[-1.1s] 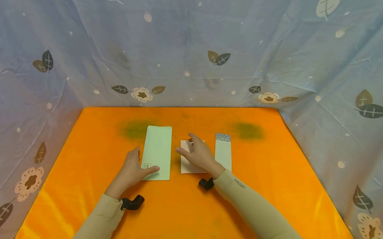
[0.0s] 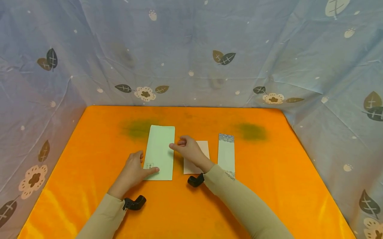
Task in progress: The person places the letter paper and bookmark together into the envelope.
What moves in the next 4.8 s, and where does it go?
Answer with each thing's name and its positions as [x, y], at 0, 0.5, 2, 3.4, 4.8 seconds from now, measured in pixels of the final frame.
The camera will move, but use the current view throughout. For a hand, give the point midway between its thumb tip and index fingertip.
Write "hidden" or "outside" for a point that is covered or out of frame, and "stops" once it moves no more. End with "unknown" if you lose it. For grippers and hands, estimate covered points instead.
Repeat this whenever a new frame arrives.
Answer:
light green envelope: [160, 152] [160, 152] [160, 151] [156, 155] [151, 154]
left hand: [150, 160] [150, 161] [146, 150] [141, 149] [151, 151]

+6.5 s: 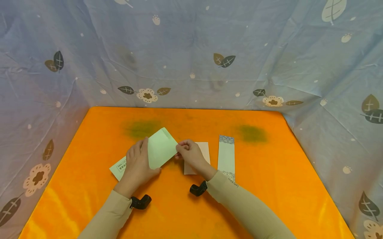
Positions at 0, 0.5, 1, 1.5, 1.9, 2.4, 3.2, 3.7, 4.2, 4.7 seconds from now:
right hand: [177, 146] [175, 147] [174, 149] [187, 145] [202, 140] [204, 145] stops

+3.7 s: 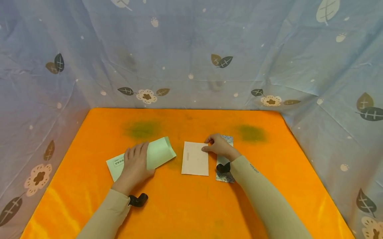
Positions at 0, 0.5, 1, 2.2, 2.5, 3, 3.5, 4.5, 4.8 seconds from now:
pale pink letter paper: [195, 159] [195, 159] [194, 159] [198, 145] [198, 139] [195, 138] [194, 136] [192, 139] [191, 140]
right hand: [205, 147] [205, 147] [204, 146] [216, 139] [217, 138] [215, 141] [213, 142] stops

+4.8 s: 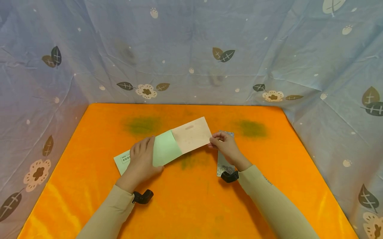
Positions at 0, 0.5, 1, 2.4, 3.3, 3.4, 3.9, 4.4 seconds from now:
pale pink letter paper: [191, 135] [189, 137] [188, 138] [187, 141] [186, 141] stops
right hand: [211, 139] [209, 141] [207, 142] [201, 146] [196, 147] [196, 147] [194, 149] [192, 150]

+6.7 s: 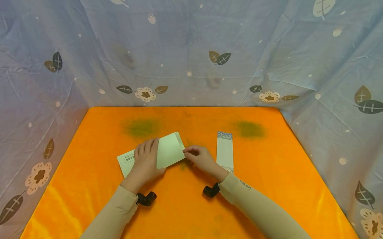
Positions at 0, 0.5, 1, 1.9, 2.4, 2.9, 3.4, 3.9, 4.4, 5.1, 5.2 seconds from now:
right hand: [184, 154] [193, 149] [213, 141] [228, 136] [227, 138] [227, 140] [228, 141] [227, 138] [228, 138] [232, 133] [233, 132]

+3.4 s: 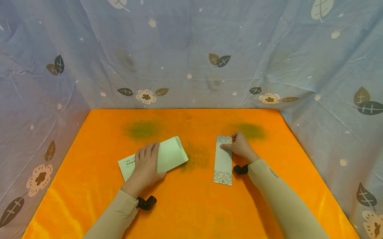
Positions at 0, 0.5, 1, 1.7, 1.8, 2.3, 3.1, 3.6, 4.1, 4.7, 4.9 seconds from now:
bookmark with patterned ends: [223, 160] [223, 160] [223, 161] [221, 156] [218, 154] [216, 146] [208, 140] [204, 138] [203, 138] [201, 138] [200, 141]
right hand: [228, 143] [228, 140] [229, 139] [232, 134] [233, 133] [236, 132] [232, 131] [228, 130] [227, 130] [225, 132] [223, 134]

